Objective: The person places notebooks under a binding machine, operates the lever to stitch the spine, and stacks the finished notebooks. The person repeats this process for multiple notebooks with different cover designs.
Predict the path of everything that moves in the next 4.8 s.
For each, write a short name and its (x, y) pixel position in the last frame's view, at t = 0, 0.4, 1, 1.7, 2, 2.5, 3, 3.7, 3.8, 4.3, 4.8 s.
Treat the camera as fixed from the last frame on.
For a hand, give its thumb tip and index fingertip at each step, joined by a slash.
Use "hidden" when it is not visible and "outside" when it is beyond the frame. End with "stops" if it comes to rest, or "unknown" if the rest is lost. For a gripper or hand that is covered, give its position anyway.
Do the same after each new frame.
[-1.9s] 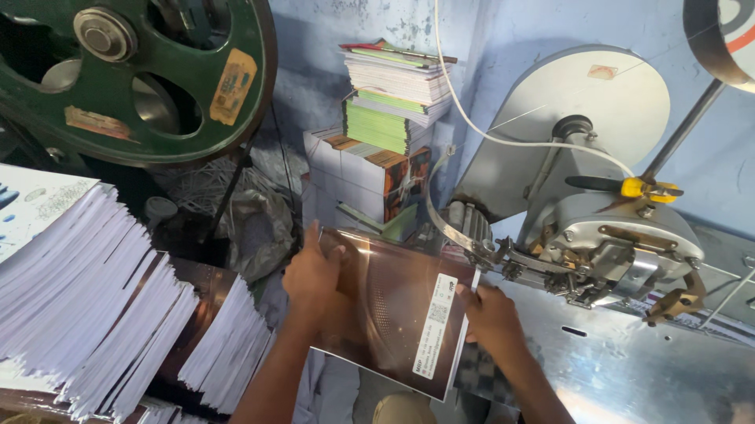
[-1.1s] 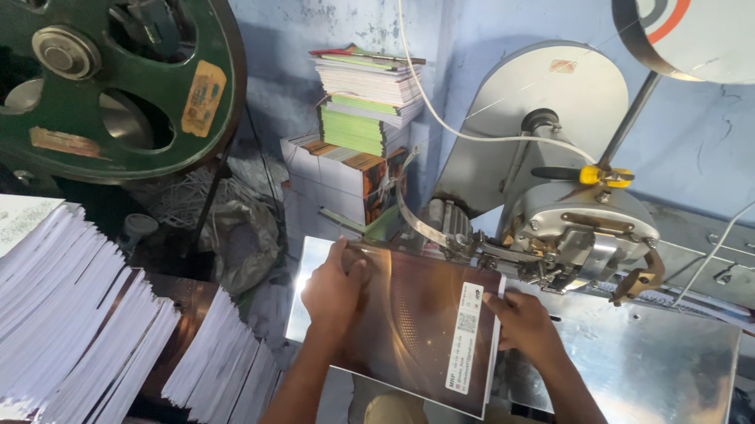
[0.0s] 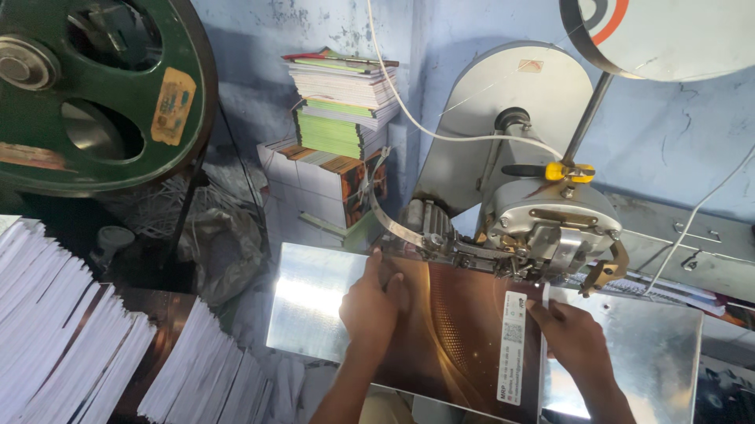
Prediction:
brown glossy notebook: (458, 337) (463, 337) (461, 336) (460, 336) (461, 333) (463, 334) (461, 334) (467, 337) (468, 336) (485, 339) (509, 343)
left hand: (398, 279)/(376, 251) (404, 279)/(381, 254) (408, 281)/(389, 250) (409, 285)/(388, 255) (410, 285)/(389, 256) (411, 287)/(389, 257) (408, 286)/(383, 253) (411, 297)/(400, 268) (412, 302)/(405, 273) (431, 303)/(423, 279) (455, 306)/(449, 282)
right hand: (532, 306)/(534, 316) (536, 313)/(560, 273) (550, 297)/(549, 281) (550, 296)/(549, 280) (550, 296)/(549, 280) (553, 296)/(550, 280) (551, 295)/(549, 280) (555, 296)/(548, 278) (557, 298)/(549, 278) (552, 306)/(544, 289) (543, 305)/(549, 285)

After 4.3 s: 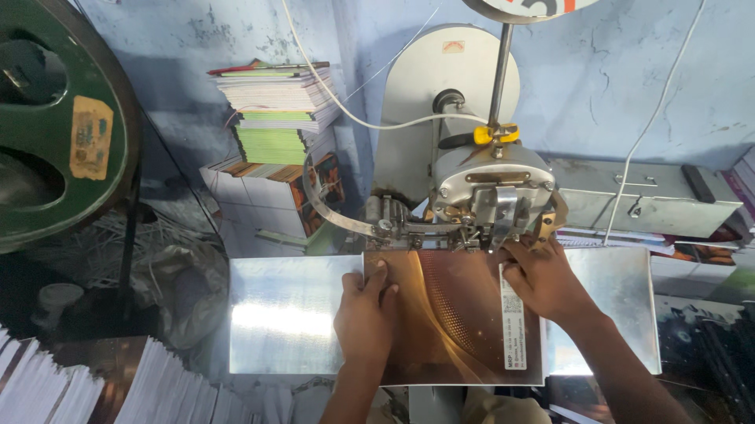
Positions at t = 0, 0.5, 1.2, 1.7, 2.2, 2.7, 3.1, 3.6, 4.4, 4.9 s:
brown glossy notebook: (452, 316) (476, 315) (488, 316) (489, 317) (498, 315) (518, 315) (532, 315) (545, 316) (553, 317) (556, 317)
left hand: (394, 289)/(383, 267) (418, 288)/(408, 265) (429, 290)/(418, 268) (431, 289)/(419, 267) (438, 288)/(427, 265) (457, 288)/(445, 264) (471, 290)/(458, 263) (458, 298)/(469, 265) (470, 289)/(475, 268) (472, 290)/(477, 267)
right hand: (512, 272)/(502, 257) (503, 272)/(506, 252) (496, 273)/(506, 249) (495, 273)/(508, 244) (504, 271)/(506, 250) (497, 269)/(504, 246) (501, 266)/(501, 247) (498, 269)/(510, 249) (504, 270)/(517, 259) (509, 270)/(518, 258)

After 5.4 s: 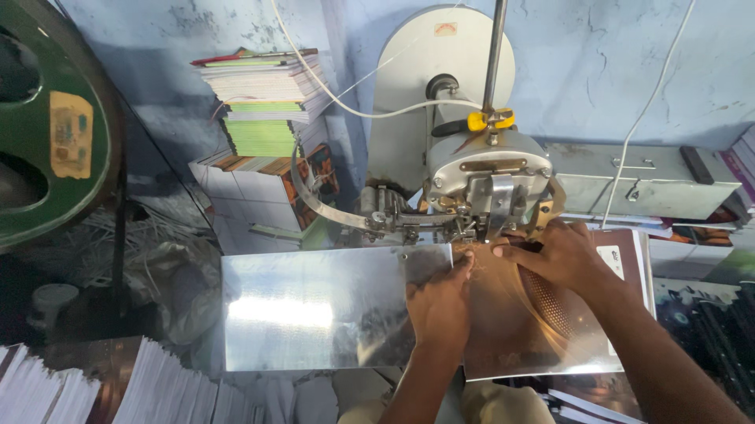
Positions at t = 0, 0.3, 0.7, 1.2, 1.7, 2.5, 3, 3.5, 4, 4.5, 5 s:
brown glossy notebook: (550, 305) (549, 305) (551, 305) (554, 304) (568, 302) (603, 295) (646, 272) (706, 219) (707, 249) (662, 263) (656, 268)
left hand: (465, 284)/(469, 257) (463, 281)/(469, 256) (464, 281)/(469, 257) (474, 292)/(474, 255) (486, 308)/(476, 251) (492, 315)/(480, 257) (490, 314)/(481, 257) (491, 315)/(482, 257) (491, 315)/(483, 256) (491, 315)/(482, 257) (498, 309)/(485, 254)
right hand: (500, 256)/(507, 242) (500, 256)/(506, 241) (507, 260)/(512, 241) (542, 276)/(537, 229) (568, 273)/(558, 220) (623, 245)/(625, 233) (707, 229)/(714, 235) outside (708, 243)/(713, 255) (649, 281)/(627, 247) (609, 285)/(600, 255)

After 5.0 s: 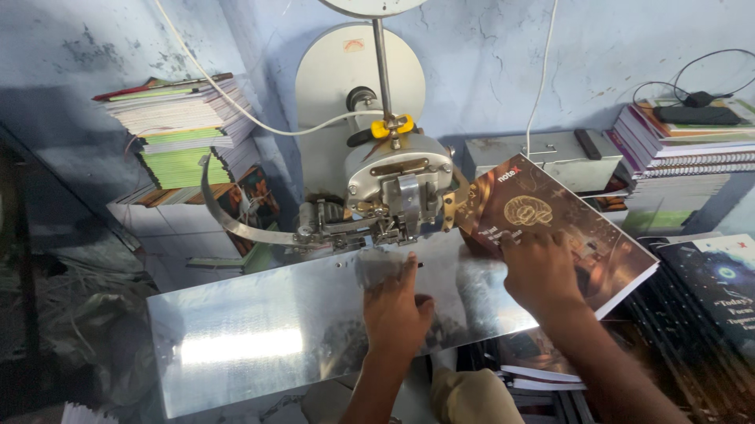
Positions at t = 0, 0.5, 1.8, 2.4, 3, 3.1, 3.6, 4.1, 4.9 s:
brown glossy notebook: (552, 241) (544, 240) (544, 242) (546, 246) (549, 251) (551, 252) (579, 255) (637, 253) (579, 319)
left hand: (430, 303)/(411, 253) (483, 248)/(488, 263) (485, 243)/(495, 258) (485, 245)/(495, 257) (487, 246)/(497, 262) (487, 248)/(496, 262) (488, 241)/(494, 261) (491, 249)/(496, 264) (497, 252)/(499, 265)
right hand: (518, 263)/(509, 237) (504, 264)/(505, 242) (518, 293)/(521, 265) (577, 308)/(590, 285) (598, 317)/(601, 316) (595, 317)/(580, 314) (617, 329)/(612, 318) (663, 334)/(665, 325) (606, 366)/(600, 362)

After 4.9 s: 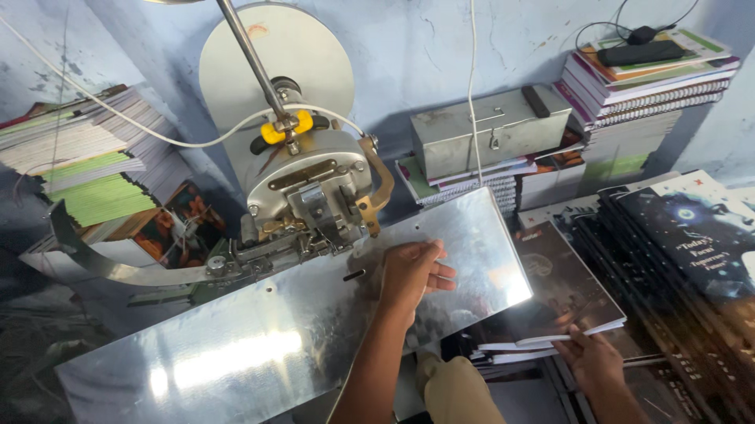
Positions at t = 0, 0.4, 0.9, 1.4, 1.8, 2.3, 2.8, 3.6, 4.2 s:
brown glossy notebook: (543, 289) (523, 296) (506, 296) (509, 316) stops
left hand: (438, 243)/(445, 254) (438, 243)/(443, 255) (441, 243)/(446, 254) (439, 245)/(444, 254) (440, 245)/(445, 256) (443, 246)/(449, 258) (443, 248)/(449, 256) (440, 260)/(447, 257) (337, 298)/(331, 280)
right hand: (576, 329)/(571, 325) (544, 322)/(537, 323) (516, 318)/(511, 321) (530, 305)/(527, 307) (545, 260)/(542, 260) (526, 207)/(535, 178) (458, 225)/(458, 191) (433, 224)/(437, 201) (434, 225)/(439, 200)

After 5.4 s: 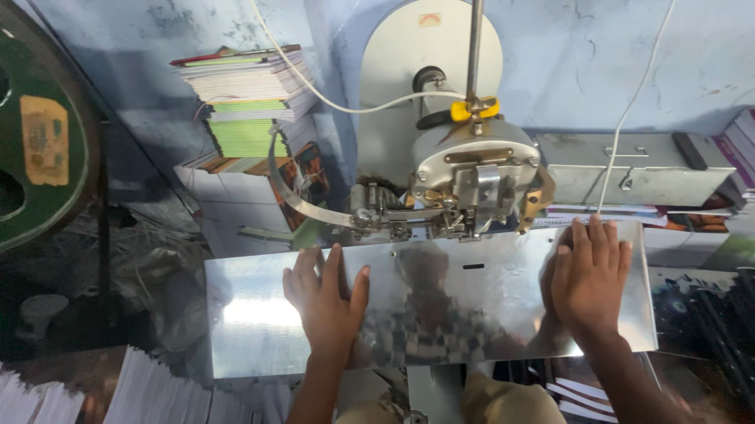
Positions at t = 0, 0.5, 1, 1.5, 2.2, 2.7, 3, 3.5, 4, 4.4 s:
left hand: (365, 272)/(333, 247) (329, 288)/(319, 251) (317, 288)/(308, 252) (320, 286)/(312, 255) (305, 300)/(296, 273) (62, 387)/(49, 345) outside outside outside outside
right hand: (564, 252)/(577, 220) (453, 293)/(450, 259) (379, 289)/(369, 256) (339, 270)/(342, 238) (338, 270)/(345, 243) (339, 271)/(347, 244) (338, 270)/(345, 245) (342, 269)/(351, 242) stops

